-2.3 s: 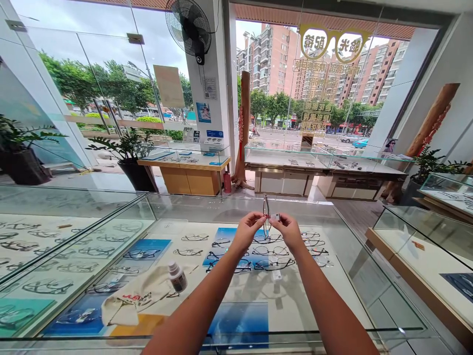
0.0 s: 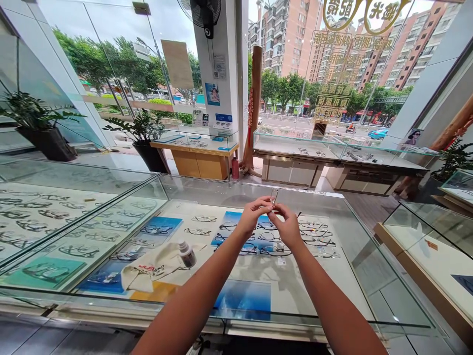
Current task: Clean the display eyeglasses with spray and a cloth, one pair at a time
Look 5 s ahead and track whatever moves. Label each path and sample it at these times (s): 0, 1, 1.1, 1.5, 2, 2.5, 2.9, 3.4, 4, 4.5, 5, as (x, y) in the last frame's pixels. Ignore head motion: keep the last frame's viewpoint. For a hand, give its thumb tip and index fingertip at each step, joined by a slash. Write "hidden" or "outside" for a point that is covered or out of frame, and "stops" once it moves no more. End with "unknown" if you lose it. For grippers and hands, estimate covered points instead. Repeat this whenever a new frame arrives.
thin metal-framed eyeglasses: (274, 202) (285, 202) (286, 202) (287, 198) (282, 207) (278, 208) (270, 211) (284, 202) (292, 198) (292, 197) (289, 201)
small spray bottle: (187, 255) (187, 255) (186, 254) (231, 201) (250, 204) (255, 208) (258, 212) (269, 216) (236, 180) (202, 199) (199, 203)
left hand: (272, 208)/(272, 209) (199, 249)/(179, 235) (198, 252)/(190, 242) (243, 205)/(240, 199) (240, 186)/(252, 214) (257, 196)/(258, 217) (262, 198)/(259, 218) (275, 208)/(262, 225) (243, 187)/(239, 184) (212, 205)/(205, 198) (205, 210)/(200, 200)
right hand: (269, 212)/(268, 206) (284, 204)/(283, 201) (284, 205)/(283, 201) (285, 203)/(282, 203) (283, 204)/(277, 208) (278, 207)/(273, 212) (270, 214)/(266, 220) (285, 202)/(281, 207) (292, 198)/(286, 202) stops

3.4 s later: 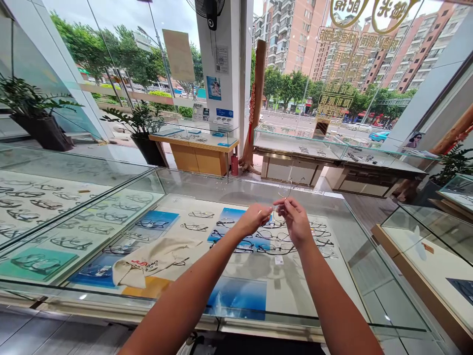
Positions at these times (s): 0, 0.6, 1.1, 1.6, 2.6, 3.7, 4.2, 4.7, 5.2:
thin metal-framed eyeglasses: (284, 200) (292, 197) (292, 196) (289, 200) (286, 200) (293, 197) (295, 196) (290, 199) (283, 202)
small spray bottle: (268, 214) (234, 177) (199, 194) stops
beige cleaning cloth: (150, 262) (150, 262) (150, 262) (150, 262) hidden (250, 208) (262, 204) (259, 204) (254, 204)
left hand: (274, 207)/(260, 224) (242, 184)/(237, 181) (209, 201)/(202, 194) (202, 206)/(197, 196) unknown
right hand: (285, 201)/(280, 206) (292, 197)/(286, 201) (290, 198)/(285, 201) (289, 199)/(284, 202) (286, 202)/(281, 204) (294, 197)/(289, 199) (294, 195)/(289, 200) (290, 198)/(285, 202) (283, 201)/(279, 206)

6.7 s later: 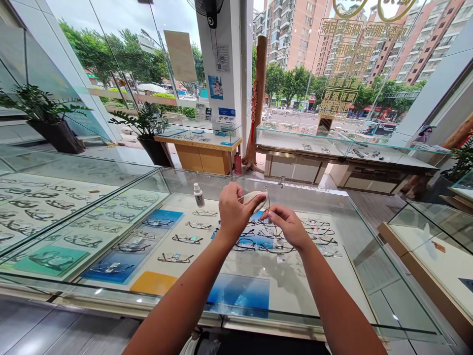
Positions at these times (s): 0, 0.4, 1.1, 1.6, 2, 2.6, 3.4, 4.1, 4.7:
beige cleaning cloth: (253, 199) (260, 200) (272, 196) (274, 197) (273, 202) (272, 205) (273, 202) stops
left hand: (261, 193)/(241, 201) (263, 194)/(256, 204) (264, 192)/(267, 205) (268, 201)/(270, 204) (270, 199)/(267, 204) (271, 200)/(269, 205) (273, 205)/(273, 197) (268, 204)/(272, 199) (268, 204)/(272, 195)

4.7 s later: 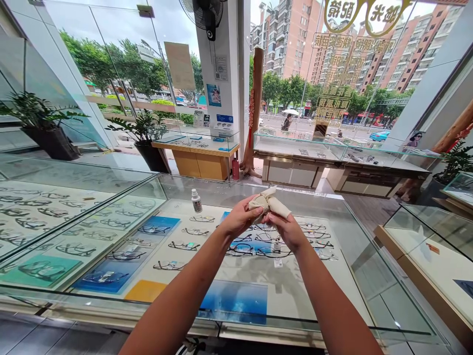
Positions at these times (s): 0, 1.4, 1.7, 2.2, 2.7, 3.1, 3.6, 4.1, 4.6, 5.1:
thin metal-framed eyeglasses: (265, 210) (281, 201) (279, 205) (280, 203) (277, 204) (278, 203) (278, 203) (277, 205) stops
beige cleaning cloth: (269, 204) (266, 209) (273, 215) (271, 220) (271, 222) (273, 227) stops
left hand: (265, 208)/(269, 199) (260, 194)/(267, 199) (267, 202)/(270, 208) (273, 206)/(277, 216) (275, 209)/(277, 220) (279, 221)/(282, 217) (281, 223)/(283, 220) (277, 211)/(280, 212) (282, 220)/(283, 214) (278, 212)/(280, 214)
right hand: (267, 216)/(265, 218) (290, 201)/(286, 205) (287, 202)/(282, 205) (283, 203)/(277, 207) (277, 205)/(271, 203) (277, 207)/(271, 206) (279, 206)/(273, 205) (277, 207)/(270, 209) (280, 206)/(275, 208) (277, 208)/(277, 211)

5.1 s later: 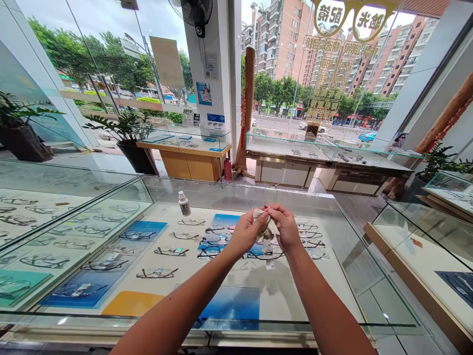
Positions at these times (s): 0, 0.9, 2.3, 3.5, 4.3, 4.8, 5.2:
thin metal-framed eyeglasses: (269, 209) (269, 209) (271, 208) (269, 208) (269, 208) (270, 207) (285, 196)
beige cleaning cloth: (266, 225) (264, 226) (268, 230) (265, 226) (264, 229) (266, 224) (224, 197)
left hand: (269, 213)/(272, 215) (269, 214)/(270, 218) (271, 223)/(276, 221) (271, 217)/(272, 219) (271, 216)/(270, 220) (269, 214)/(272, 217) (228, 190)/(232, 191)
right hand: (269, 210)/(268, 212) (267, 212)/(265, 213) (273, 210)/(275, 213) (268, 211)/(269, 214) (268, 210)/(268, 214) (273, 205)/(273, 208) (286, 200)/(285, 200)

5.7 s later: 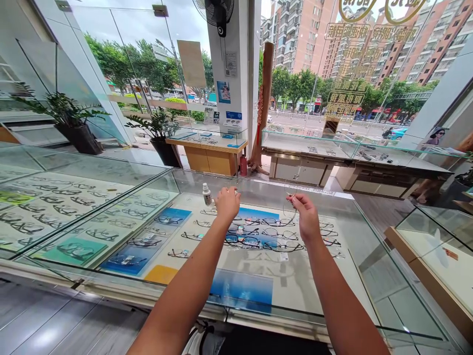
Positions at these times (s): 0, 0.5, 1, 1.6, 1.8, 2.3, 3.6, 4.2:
thin metal-framed eyeglasses: (289, 207) (281, 203) (277, 200) (282, 198) (277, 194) (273, 161) (280, 131) (281, 135)
beige cleaning cloth: (224, 200) (216, 208) (216, 208) (216, 208) (216, 208) (216, 208) (216, 208) hidden
left hand: (238, 194)/(237, 190) (264, 198)/(254, 173) (273, 207)/(271, 188) (270, 201)/(265, 186) (267, 197)/(261, 183) (263, 168)/(252, 150) (267, 146)/(234, 110) (265, 149)/(229, 110)
right hand: (293, 198)/(291, 199) (287, 202)/(283, 206) (286, 204)/(282, 208) (288, 202)/(299, 187) (283, 203)/(296, 186) (284, 171)/(295, 155) (303, 154)/(337, 120) (312, 160)/(343, 133)

